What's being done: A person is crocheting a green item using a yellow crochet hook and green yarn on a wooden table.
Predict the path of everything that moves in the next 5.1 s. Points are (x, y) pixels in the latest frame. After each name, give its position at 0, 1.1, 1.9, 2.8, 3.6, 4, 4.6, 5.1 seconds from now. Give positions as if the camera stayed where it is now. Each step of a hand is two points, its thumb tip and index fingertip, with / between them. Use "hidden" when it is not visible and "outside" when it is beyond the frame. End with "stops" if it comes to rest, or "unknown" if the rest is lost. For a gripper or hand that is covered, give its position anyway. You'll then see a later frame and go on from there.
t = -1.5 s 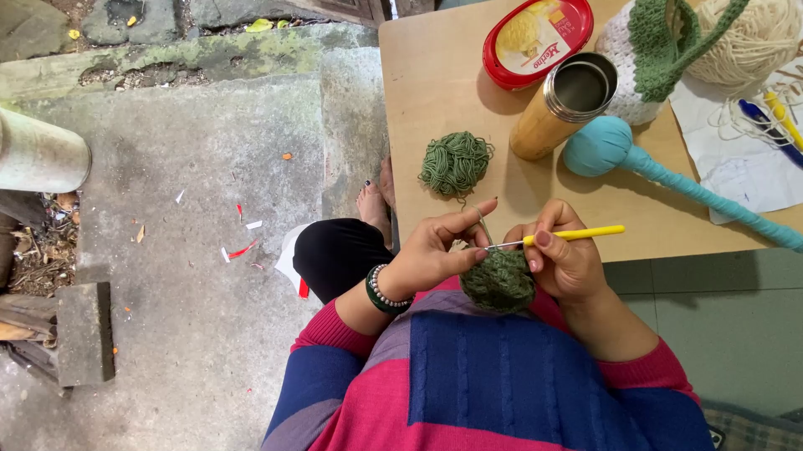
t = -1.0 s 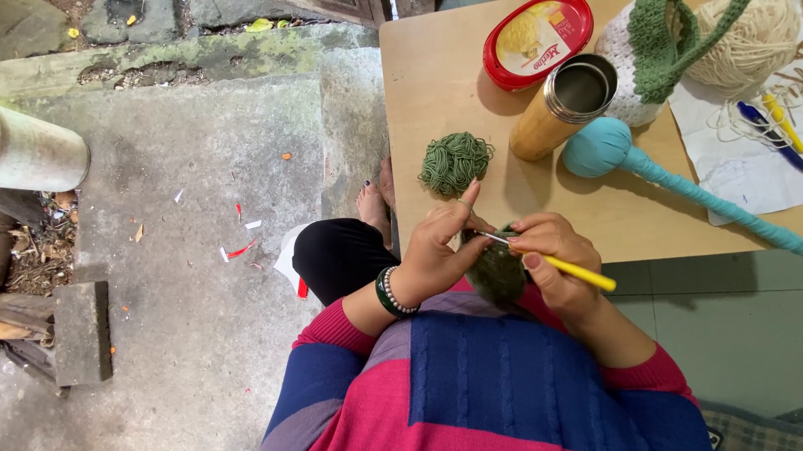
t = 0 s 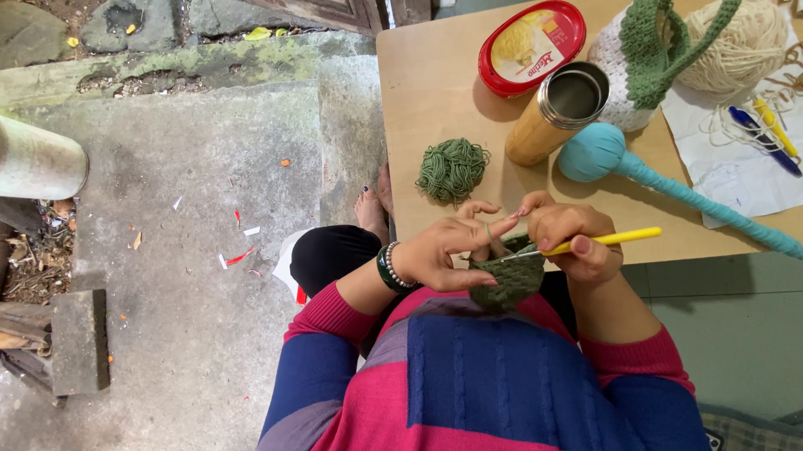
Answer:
yellow crochet hook: (592, 242) (554, 205) hidden hidden hidden hidden hidden hidden
green crocheted piece: (507, 278) (499, 227) (492, 230) (494, 237) (479, 210) (480, 207) (485, 220) (482, 223)
left hand: (499, 284)/(513, 220) (502, 275)/(517, 244) (461, 263)/(469, 231) (490, 264)/(497, 213) (493, 198)/(486, 152) (491, 193)/(480, 159) (493, 218)/(491, 208) (489, 220)/(491, 212)
right hand: (576, 243)/(541, 249) (573, 201)/(577, 191) (517, 224)/(529, 207) (512, 232)/(495, 231) (502, 215)/(499, 161) (504, 192)/(515, 155) (535, 181)/(535, 194) (523, 190)/(513, 190)

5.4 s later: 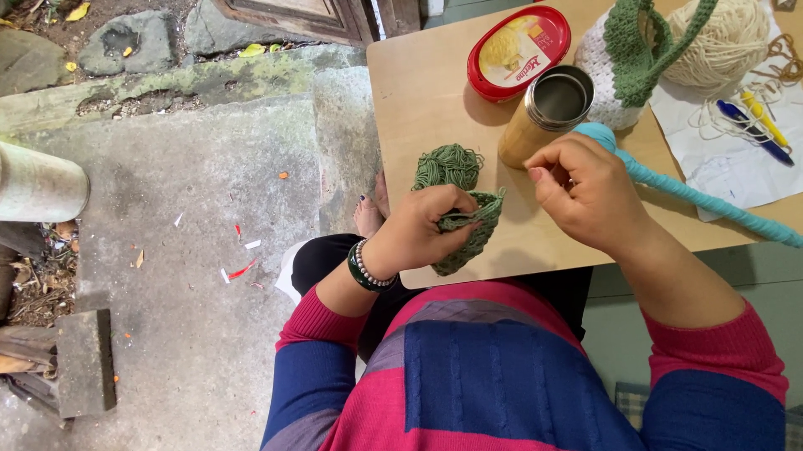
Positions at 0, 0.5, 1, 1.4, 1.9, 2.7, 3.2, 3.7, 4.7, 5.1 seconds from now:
yellow crochet hook: hidden hidden (560, 245) (565, 239) (561, 252) (554, 273) (545, 283) (553, 292) (537, 291) (578, 293)
green crocheted piece: (468, 233) (467, 231) (463, 229) (457, 247) (452, 255) (471, 264) (458, 252) (470, 257) (460, 227) (454, 236)
left hand: (472, 224)/(470, 215) (469, 225)/(468, 218) (466, 223)/(466, 218) (458, 240)/(458, 233) (457, 249)/(453, 237) (468, 259)/(439, 239) (463, 182)/(462, 182) (513, 186)/(559, 184) (431, 185)/(425, 160) (471, 268)/(474, 220)
right hand: (538, 170)/(533, 166) (529, 173)/(524, 178) (510, 193)/(508, 186) (536, 190)/(530, 179) (514, 210)/(516, 204) (560, 225)/(554, 233) (498, 242)/(503, 254) (509, 254)/(512, 266) (466, 257)/(475, 243) (479, 287)/(466, 260)

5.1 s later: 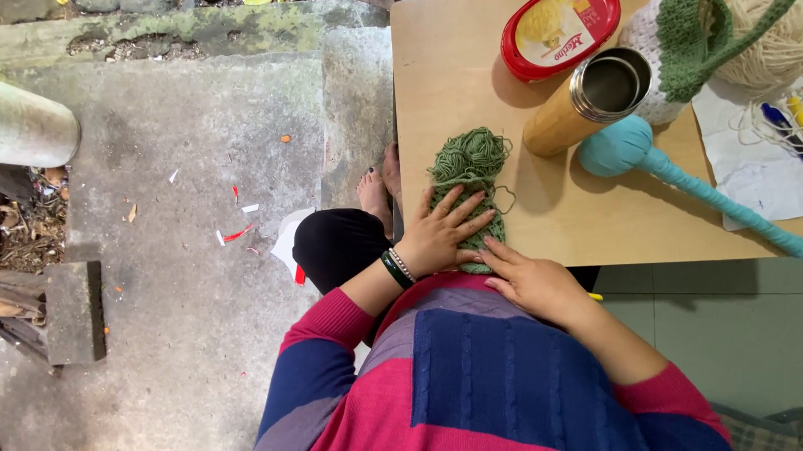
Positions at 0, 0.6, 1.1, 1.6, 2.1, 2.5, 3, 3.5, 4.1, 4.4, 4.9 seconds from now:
yellow crochet hook: (593, 297) (536, 294) (519, 244) (567, 237) (648, 223) (628, 228) (569, 231) (548, 238) (550, 242) (556, 241) (563, 241)
green crocheted piece: (469, 225) (468, 223) (459, 237) (522, 245) (608, 274) (581, 267) (515, 220) (490, 216) (498, 219) stops
left hand: (483, 260)/(492, 211) (504, 285)/(514, 255) (473, 197)/(462, 192) (485, 194)/(489, 191) (556, 231)/(568, 223) (506, 213)/(527, 230) (519, 205)/(516, 149) (487, 177)/(474, 117) (468, 185)/(486, 131) (466, 196)/(484, 132) (449, 185)/(469, 118)
right hand: (491, 281)/(479, 251) (536, 260)/(522, 271) (496, 240)/(490, 223) (527, 232)/(524, 218) (613, 225)/(590, 228) (588, 223)/(573, 223) (520, 239)/(549, 187) (516, 241)/(525, 228) (514, 239)/(525, 228) (519, 237)/(532, 226) (527, 239)/(539, 223)

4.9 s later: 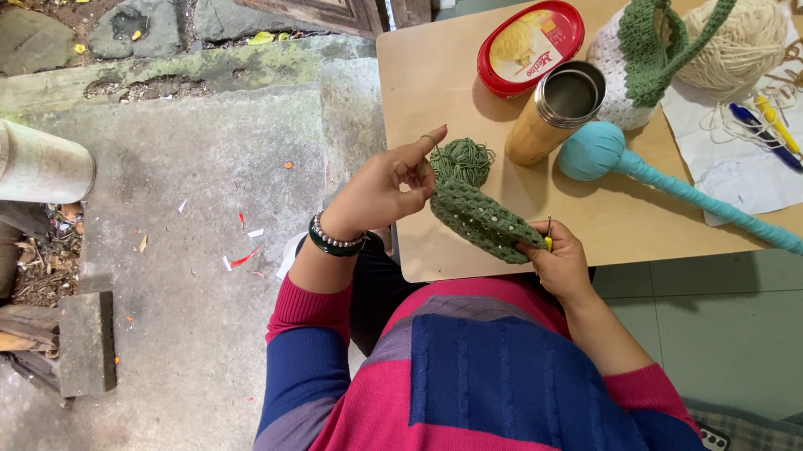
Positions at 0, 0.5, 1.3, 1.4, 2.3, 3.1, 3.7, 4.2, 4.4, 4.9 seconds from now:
yellow crochet hook: (548, 243) (548, 245) (540, 241) (541, 248) (534, 206) (540, 213) (581, 237) (522, 226) (530, 233) (554, 228)
green crocheted piece: (486, 223) (488, 220) (504, 238) (504, 233) (472, 229) (481, 230) (481, 233) (487, 241) (500, 238) (519, 245)
left hand: (428, 192)/(442, 130) (436, 203)/(454, 141) (483, 272)/(507, 227) (488, 261)/(509, 230) (467, 180)/(471, 155) (444, 256)/(440, 244) (434, 263)/(433, 265) (453, 244)/(457, 236) (474, 233)/(482, 188) (448, 210)/(449, 212)
right hand: (514, 243)/(524, 227) (518, 242)/(527, 225) (501, 260)/(503, 244) (506, 266)/(501, 248) (512, 216)/(512, 212) (510, 217)/(514, 215) (564, 207)/(563, 208) (480, 243)/(490, 203) (503, 248)/(506, 203) (521, 242)/(522, 204)

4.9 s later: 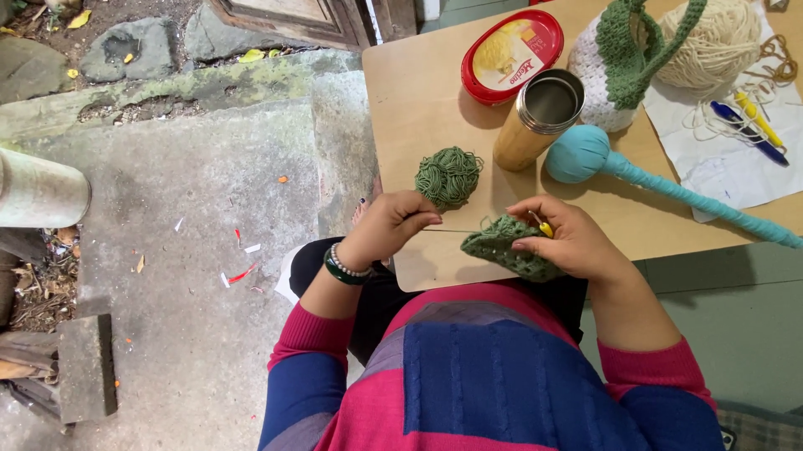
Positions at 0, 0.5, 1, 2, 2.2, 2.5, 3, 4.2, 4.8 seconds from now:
yellow crochet hook: (546, 229) (557, 229) (512, 238) (511, 233) (510, 229) (492, 234) (492, 245) (545, 283) (545, 252)
green crocheted piece: (512, 248) (521, 253) (472, 238) (484, 262) (477, 247) (469, 261) (462, 261) (472, 251) (470, 256)
left hand: (440, 216)/(441, 218) (419, 216)/(440, 215) (465, 237)/(465, 209) (433, 217)/(448, 233) (457, 228)/(475, 199) (482, 233)/(468, 188) (467, 239)/(457, 190) (487, 247)/(484, 195) (477, 233)/(475, 189)
right hand: (514, 245)/(513, 207) (521, 243)/(517, 211) (488, 228)/(495, 208) (489, 237)/(476, 217) (486, 232)/(484, 207) (478, 228)/(486, 218) (471, 246)/(485, 228) (505, 263)/(499, 257) (502, 240)/(494, 246)

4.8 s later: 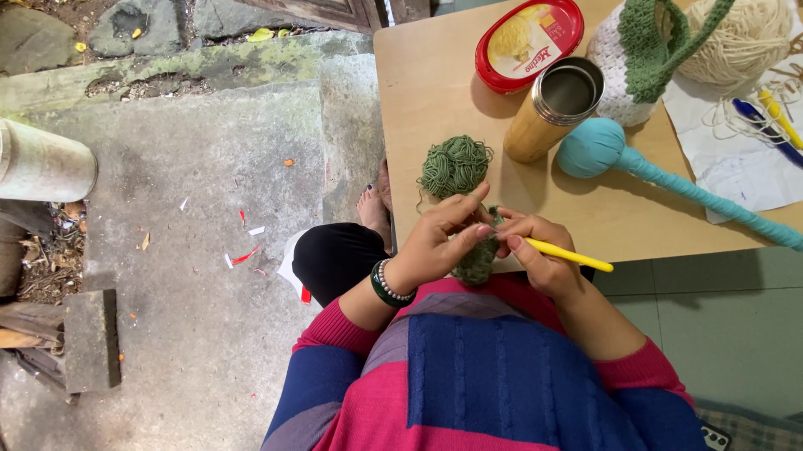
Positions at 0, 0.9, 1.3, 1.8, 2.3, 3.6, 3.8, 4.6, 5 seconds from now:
yellow crochet hook: (555, 251) (595, 249) (562, 276) (527, 307) (539, 276) (539, 229) (536, 228) (532, 229) (565, 264)
green crocheted piece: (477, 251) (549, 281) (530, 245) (506, 262) (482, 263) (472, 273) (472, 272) (491, 260) (481, 281)
left hand: (485, 228)/(486, 183) (474, 229)/(470, 227) (479, 257)/(492, 272) (472, 237)/(491, 217) (464, 249)/(487, 215) (495, 240)/(484, 189) (496, 240)/(485, 188) (499, 217)/(477, 178) (492, 247)/(489, 191)
right hand: (511, 236)/(502, 241) (537, 249)/(533, 254) (521, 252)/(519, 254) (504, 275)/(488, 272) (505, 268)/(495, 259) (538, 226)/(518, 219) (539, 226)/(520, 217) (536, 229)/(524, 211) (540, 267)/(535, 251)

